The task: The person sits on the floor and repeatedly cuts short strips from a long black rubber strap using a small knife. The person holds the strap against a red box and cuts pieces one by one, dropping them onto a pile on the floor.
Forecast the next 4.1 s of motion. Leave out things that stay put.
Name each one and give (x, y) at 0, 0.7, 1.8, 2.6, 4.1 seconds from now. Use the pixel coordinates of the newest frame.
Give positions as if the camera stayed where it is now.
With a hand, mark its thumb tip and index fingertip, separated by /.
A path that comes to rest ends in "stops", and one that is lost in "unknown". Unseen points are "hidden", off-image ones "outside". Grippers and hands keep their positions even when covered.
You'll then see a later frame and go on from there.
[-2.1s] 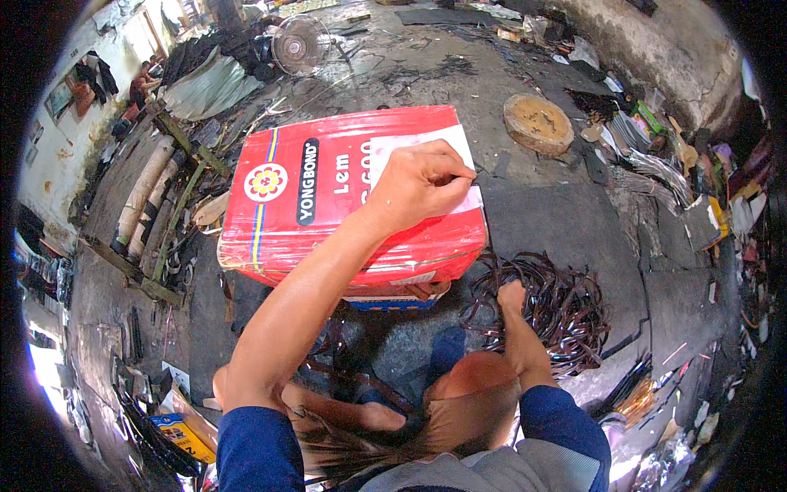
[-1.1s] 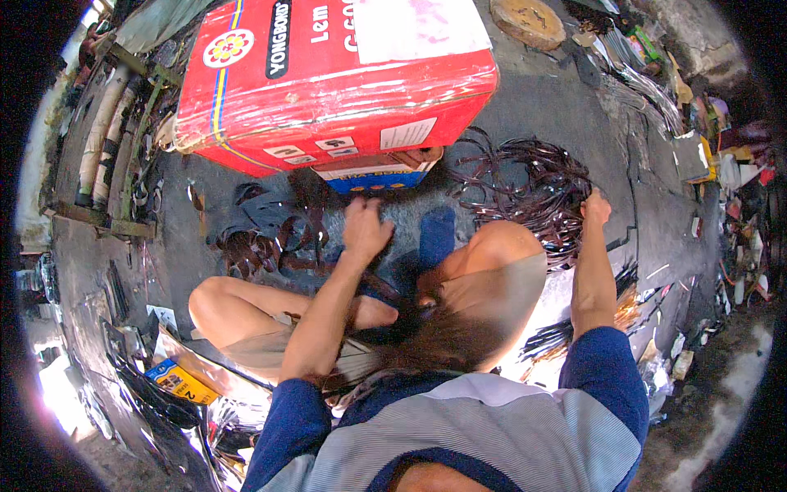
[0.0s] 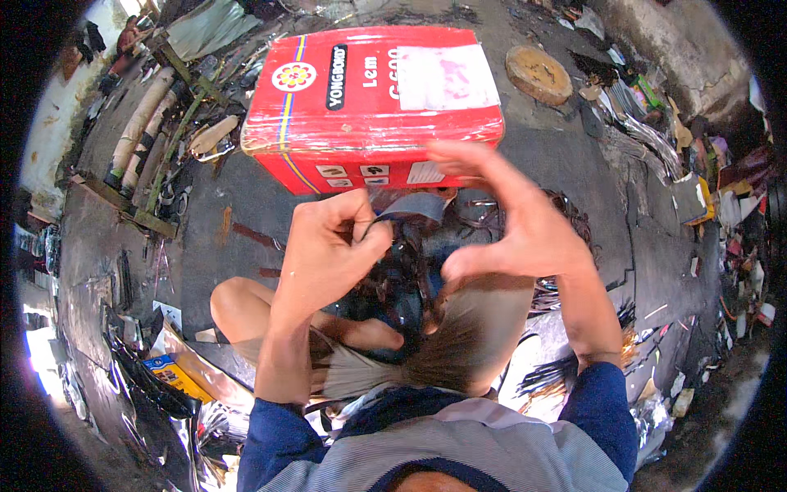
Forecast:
black rubber strap: (416, 207) (340, 87) (340, 97) (337, 98) (349, 99)
left hand: (384, 233)/(364, 245) (202, 112)/(219, 97) (457, 95)/(458, 83) (457, 91)/(454, 86) (479, 88)/(479, 86)
right hand: (450, 255)/(439, 160) (472, 86)/(473, 98) (480, 94)/(479, 80) (477, 94)/(479, 87) (486, 80)/(484, 93)

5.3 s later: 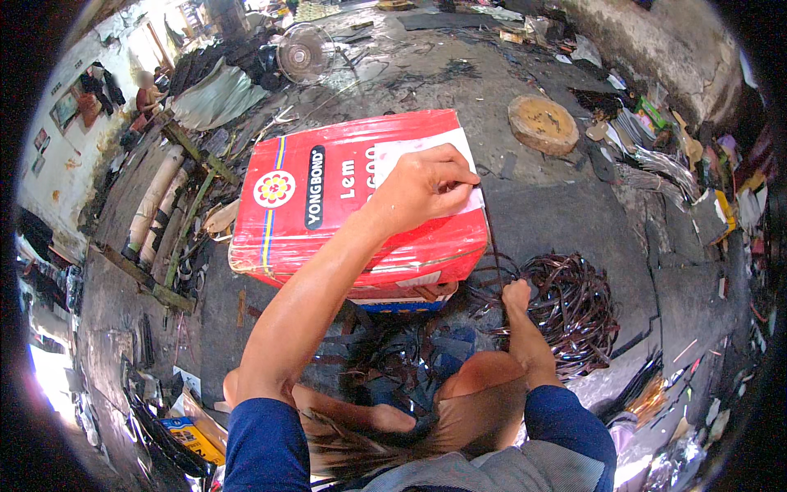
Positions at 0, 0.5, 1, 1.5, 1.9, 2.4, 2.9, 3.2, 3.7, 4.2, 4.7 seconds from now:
black rubber strap: (494, 252) (535, 291) hidden hidden hidden hidden hidden hidden hidden hidden hidden
black rubber strap: hidden hidden (405, 369) (386, 385) (366, 369) (389, 368) (299, 229) (298, 201) (317, 206) (319, 203) (320, 200)
left hand: (464, 189)/(472, 182) (470, 281)/(483, 267) (422, 359)/(408, 354) (390, 336)/(389, 324) (377, 386)/(378, 376) (410, 396)/(372, 307) (187, 257)/(188, 272) (181, 226)/(180, 223) (448, 189)/(441, 173) (444, 197)/(440, 184) (444, 186)/(440, 180)
right hand: (511, 285)/(516, 286) (550, 299)/(550, 308) (514, 326)/(515, 325) (393, 375)/(376, 303) (403, 378)/(381, 345) (399, 394)/(387, 359) (489, 195)/(492, 196) (455, 170)/(460, 174) (457, 185)/(461, 168) (469, 193)/(465, 178) (470, 182)/(472, 169)

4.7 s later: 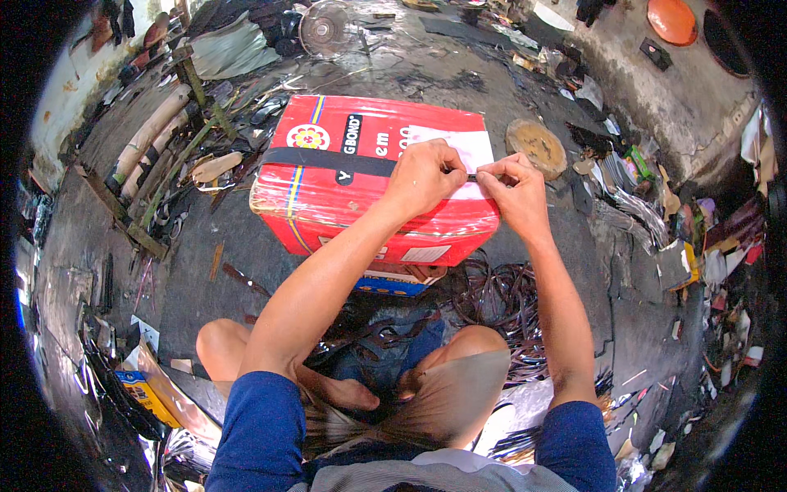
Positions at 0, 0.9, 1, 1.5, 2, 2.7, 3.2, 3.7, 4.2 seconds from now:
black rubber strap: (344, 162) (354, 169) (354, 169) (351, 171) (474, 241) (484, 281) hidden hidden hidden
black rubber strap: hidden hidden hidden hidden hidden hidden (355, 339) (406, 313) (406, 274)
left hand: (462, 175)/(458, 170) (487, 178)/(485, 176) (488, 178)/(487, 176) (475, 179)/(474, 177) (478, 179)/(480, 176) (475, 199)/(494, 189) (366, 342)/(356, 324) (404, 301)/(400, 300) (407, 327)/(404, 325)
right hand: (484, 177)/(487, 167) (505, 176)/(496, 189) (510, 177)/(499, 191) (485, 174)/(484, 185) (465, 260)/(465, 268) (495, 303)/(499, 305) (507, 303)/(507, 301) (448, 287)/(443, 252) (465, 213)/(461, 219)

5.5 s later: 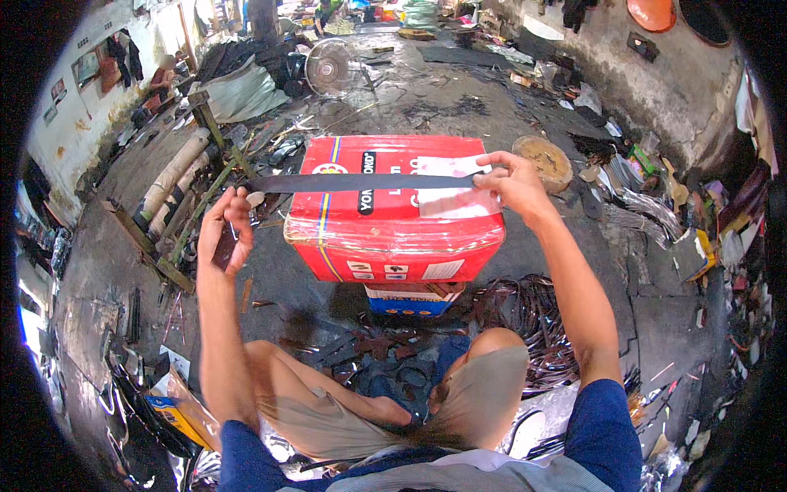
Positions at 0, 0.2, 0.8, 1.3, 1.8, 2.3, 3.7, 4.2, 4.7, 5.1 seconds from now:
black rubber strap: (344, 182) (372, 198) (371, 193) (371, 194) (370, 193) (371, 195) (493, 258) (497, 269) (514, 309) hidden
left hand: (227, 192)/(245, 188) (233, 205)/(253, 185) (474, 202)/(471, 192) (474, 201)/(473, 192) (474, 198)/(470, 192) (475, 194)/(474, 192) (487, 194)/(488, 193) (485, 205)/(497, 198) (463, 310)/(474, 293) (412, 366)/(399, 354)
right hand: (479, 178)/(479, 173) (473, 189)/(479, 184) (490, 200)/(490, 190) (493, 202)/(492, 193) (493, 197)/(492, 191) (493, 188)/(499, 197) (488, 282)/(491, 288) (502, 302)/(506, 304) (515, 319)/(517, 326) (514, 348)/(514, 350)

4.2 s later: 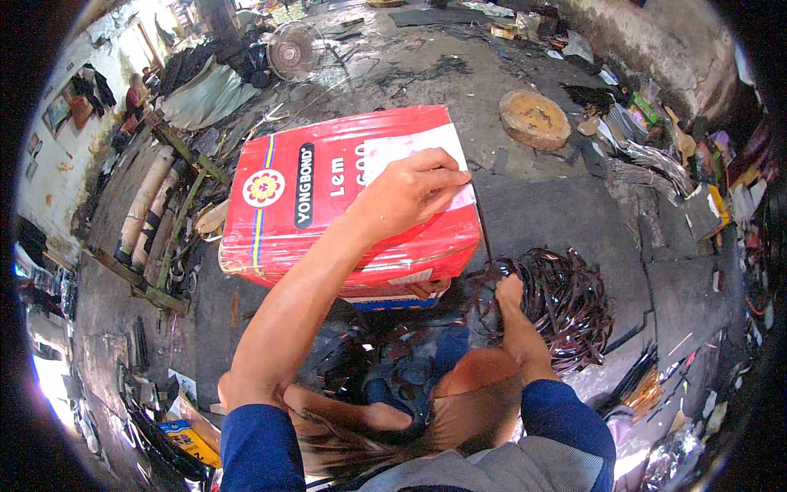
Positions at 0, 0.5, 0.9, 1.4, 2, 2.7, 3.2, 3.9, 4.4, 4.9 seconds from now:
black rubber strap: (488, 252) (516, 288) hidden hidden hidden hidden hidden hidden hidden hidden
black rubber strap: hidden hidden (375, 364) (386, 319) (350, 302) (332, 194) (314, 192) (310, 188) (314, 185) (322, 193)
left hand: (452, 191)/(466, 181) (443, 318)/(453, 299) (408, 363)/(394, 352) (395, 324)/(380, 310) (245, 254)/(244, 244) (260, 155)/(224, 141) (434, 185)/(429, 172) (435, 189)/(429, 179) (431, 175)/(427, 171) (455, 172)/(454, 170)
right hand: (503, 280)/(508, 281) (517, 300)/(521, 307) (514, 342)/(515, 343) (393, 374)/(378, 306) (372, 345)/(370, 302) (443, 179)/(446, 173) (451, 183)/(454, 172) (454, 191)/(456, 176) (453, 174)/(461, 166) (473, 159)/(479, 177)

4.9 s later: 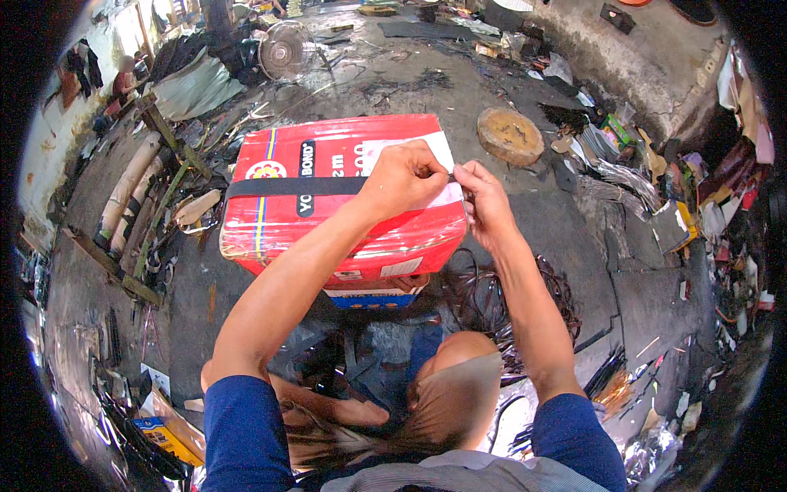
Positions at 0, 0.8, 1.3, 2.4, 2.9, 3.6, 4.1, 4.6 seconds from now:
black rubber strap: (320, 186) (320, 190) (455, 240) (507, 290) hidden hidden hidden hidden
black rubber strap: hidden hidden hidden hidden (364, 340) (345, 288) (322, 192) (310, 194)
left hand: (443, 174)/(442, 173) (443, 171)/(441, 172) (445, 172)/(445, 171) (419, 273)/(434, 250) (369, 340)/(362, 332) (315, 298)/(302, 280) (218, 179)/(211, 167) (428, 188)/(423, 176)
right hand: (458, 165)/(463, 181) (451, 182)/(452, 190) (452, 261)/(456, 265) (513, 296)/(516, 303) (501, 273)/(500, 265) (402, 292)/(402, 265) (439, 176)/(438, 169) (444, 184)/(448, 172)

